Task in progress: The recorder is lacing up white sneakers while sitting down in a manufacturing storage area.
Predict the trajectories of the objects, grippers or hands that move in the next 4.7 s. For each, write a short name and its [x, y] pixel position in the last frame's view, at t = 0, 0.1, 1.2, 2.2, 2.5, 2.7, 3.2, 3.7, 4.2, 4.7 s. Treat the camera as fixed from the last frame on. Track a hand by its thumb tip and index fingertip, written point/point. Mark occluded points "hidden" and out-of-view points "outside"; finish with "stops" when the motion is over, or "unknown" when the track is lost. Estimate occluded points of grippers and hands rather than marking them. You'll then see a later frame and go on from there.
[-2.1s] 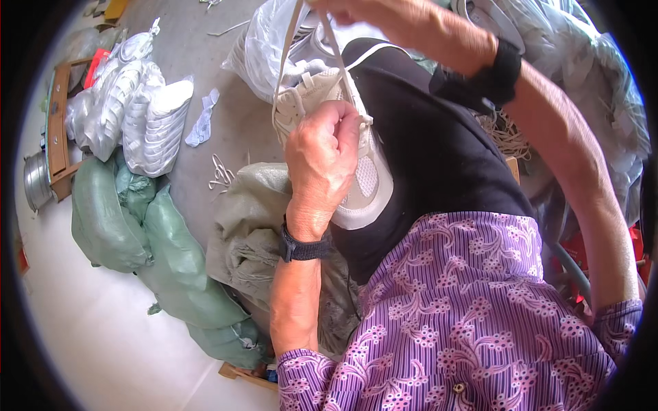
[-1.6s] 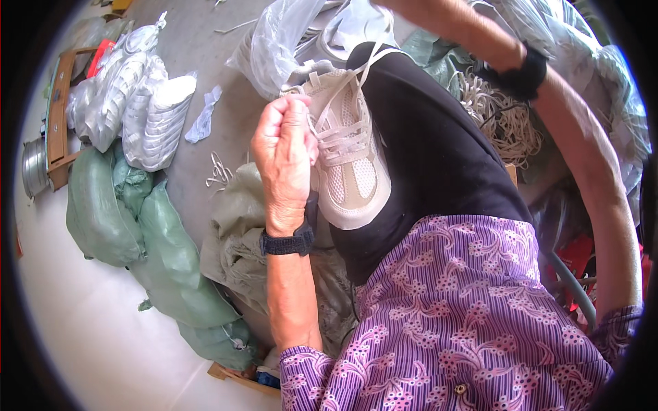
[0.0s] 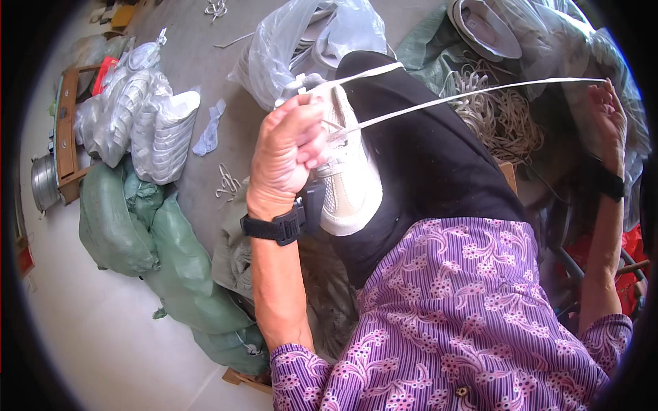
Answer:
flat white shoelace: [386, 117] [377, 119] [299, 157] [295, 178] [301, 170] [303, 163] [307, 158] [322, 144] stops
left hand: [317, 103]/[319, 105] [285, 99]/[286, 105] [168, 284]/[169, 274] [206, 205]/[217, 197] [245, 168]/[265, 170] [279, 149]/[294, 160] [289, 146]/[296, 163] [298, 134]/[294, 153] [288, 139]/[303, 157] [295, 138]/[305, 155]
right hand: [609, 90]/[604, 80] [612, 96]/[608, 87] [364, 125]/[368, 117] [361, 116]/[367, 109] [359, 120]/[364, 114] [358, 122]/[365, 113] unknown

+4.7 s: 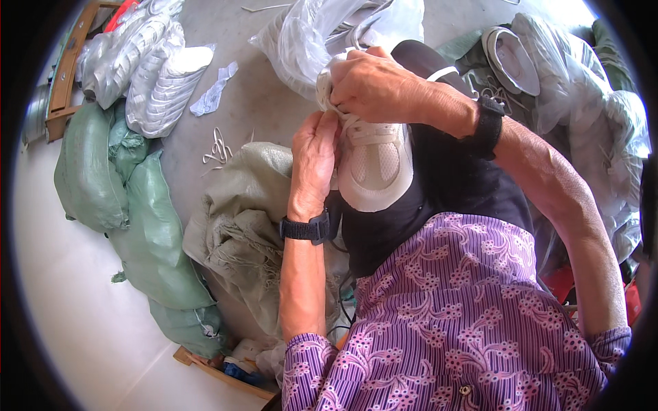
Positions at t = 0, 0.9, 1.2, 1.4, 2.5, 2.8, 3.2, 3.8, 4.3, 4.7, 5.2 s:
flat white shoelace: [352, 121] [344, 110] [332, 105] [330, 109] [374, 103] [372, 106] [377, 109] [388, 98] [388, 103] [388, 102] [386, 108]
left hand: [332, 108]/[336, 129] [185, 139]/[199, 118] [190, 120]/[202, 100] [200, 115]/[214, 98] [358, 106]/[357, 96] [354, 102]/[339, 105] [347, 120]/[332, 118] [348, 87]/[337, 79] [341, 104]/[341, 81] [338, 117]/[334, 93] [371, 112]/[372, 102]
right hand: [349, 102]/[339, 100] [431, 59]/[423, 49] [376, 92]/[365, 82] [381, 89]/[380, 81] [389, 83]/[387, 74] [396, 83]/[392, 74] [461, 58]/[460, 56] [466, 68]/[463, 66] [489, 57]/[488, 57] [478, 55]/[480, 55] [425, 98]/[425, 93]

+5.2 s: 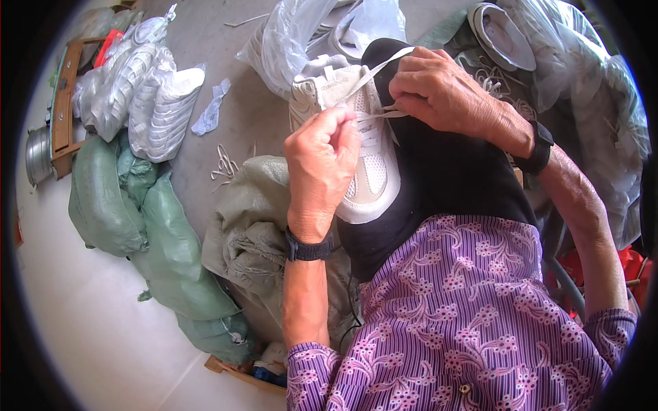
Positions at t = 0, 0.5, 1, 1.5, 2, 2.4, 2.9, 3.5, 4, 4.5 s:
left hand: [349, 121]/[349, 111] [348, 123]/[345, 108] [333, 117]/[333, 113] [346, 120]/[345, 114] [360, 132]/[356, 123] [367, 133]/[363, 124] [369, 130]/[365, 119] [368, 123]/[364, 116] [362, 107]/[365, 101] [364, 104]/[373, 106]
right hand: [404, 97]/[404, 91] [397, 114]/[395, 103] [406, 106]/[407, 100] [401, 107]/[404, 105] [396, 103]/[394, 96] [395, 103]/[395, 97] [395, 101]/[395, 96] [394, 101]/[393, 96] [392, 102]/[389, 98] [384, 105]/[382, 103]

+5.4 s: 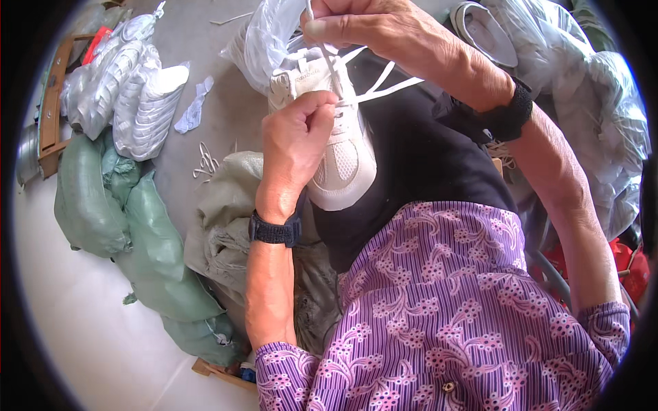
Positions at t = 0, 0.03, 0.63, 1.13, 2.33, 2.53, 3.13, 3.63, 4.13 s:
flat white shoelace: [342, 98] [343, 98] [328, 96] [329, 94] [361, 83] [347, 72] [345, 76] [319, 78] [317, 91]
left hand: [325, 107]/[328, 104] [328, 107]/[330, 103] [301, 93]/[309, 94] [311, 93]/[321, 95] [355, 79]/[355, 80] [283, 67]/[295, 69] [352, 64]/[345, 73] [297, 44]/[295, 51] [299, 41]/[300, 52]
right hand: [315, 43]/[315, 46] [314, 34]/[314, 38] [357, 95]/[355, 86] [358, 91]/[353, 80] outside [462, 4]/outside [355, 48]/[356, 50] [347, 102]/[339, 98] [351, 93]/[345, 89]

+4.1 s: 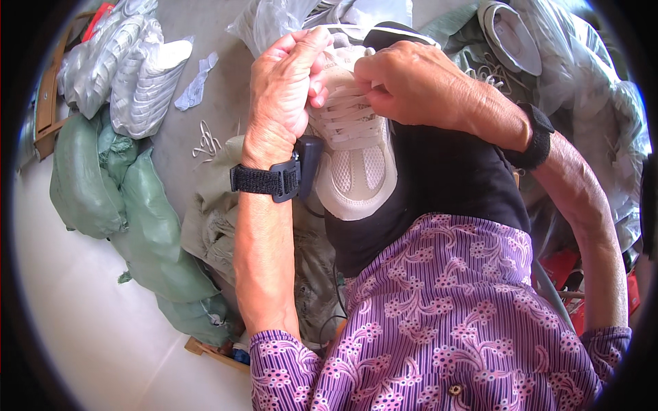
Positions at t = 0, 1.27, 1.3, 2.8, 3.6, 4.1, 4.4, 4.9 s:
white sneaker: [345, 125] [378, 140] [379, 139] [344, 125] stops
flat white shoelace: [341, 87] [383, 72] [388, 54] [294, 134] [349, 100] [339, 99] [334, 102] [341, 102]
left hand: [326, 30]/[325, 41] [408, 43]/[400, 22] [404, 43]/[394, 21] [148, 221]/[158, 205] [328, 80]/[326, 69] [314, 87]/[310, 92] [316, 94]/[316, 89] [324, 97]/[323, 85]
right hand: [379, 93]/[371, 87] [410, 72]/[376, 90] [425, 62]/[386, 87] [388, 65]/[383, 61] [379, 82]/[372, 68] [367, 82]/[361, 79] [356, 92]/[355, 88] [354, 89]/[353, 86]

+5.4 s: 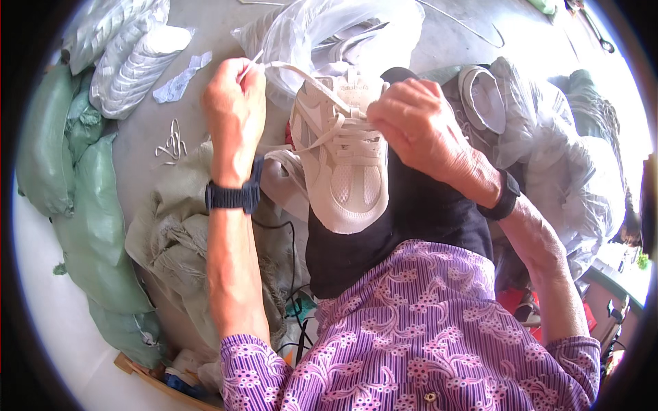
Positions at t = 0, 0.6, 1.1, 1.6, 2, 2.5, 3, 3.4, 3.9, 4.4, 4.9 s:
flat white shoelace: [339, 111] [349, 113] [349, 114] [352, 114] [346, 114] [345, 114] [349, 116] [347, 118] stops
left hand: [257, 62]/[251, 64] [333, 117]/[335, 101] [330, 123]/[334, 112] [340, 122]/[345, 113] [331, 117]/[329, 109] [334, 116]/[332, 113] [340, 116]/[336, 114] [338, 121]/[331, 116] [341, 111]/[337, 108] [334, 109]/[330, 105] [333, 111]/[328, 103]
right hand: [380, 118]/[379, 112] [373, 123]/[372, 117] [366, 123]/[362, 118] [371, 121]/[368, 117] [367, 115]/[369, 115] [366, 118]/[370, 116] [370, 117]/[373, 112] [366, 118]/[370, 112] [360, 109]/[362, 102] [366, 111]/[368, 111] [365, 118]/[369, 114]

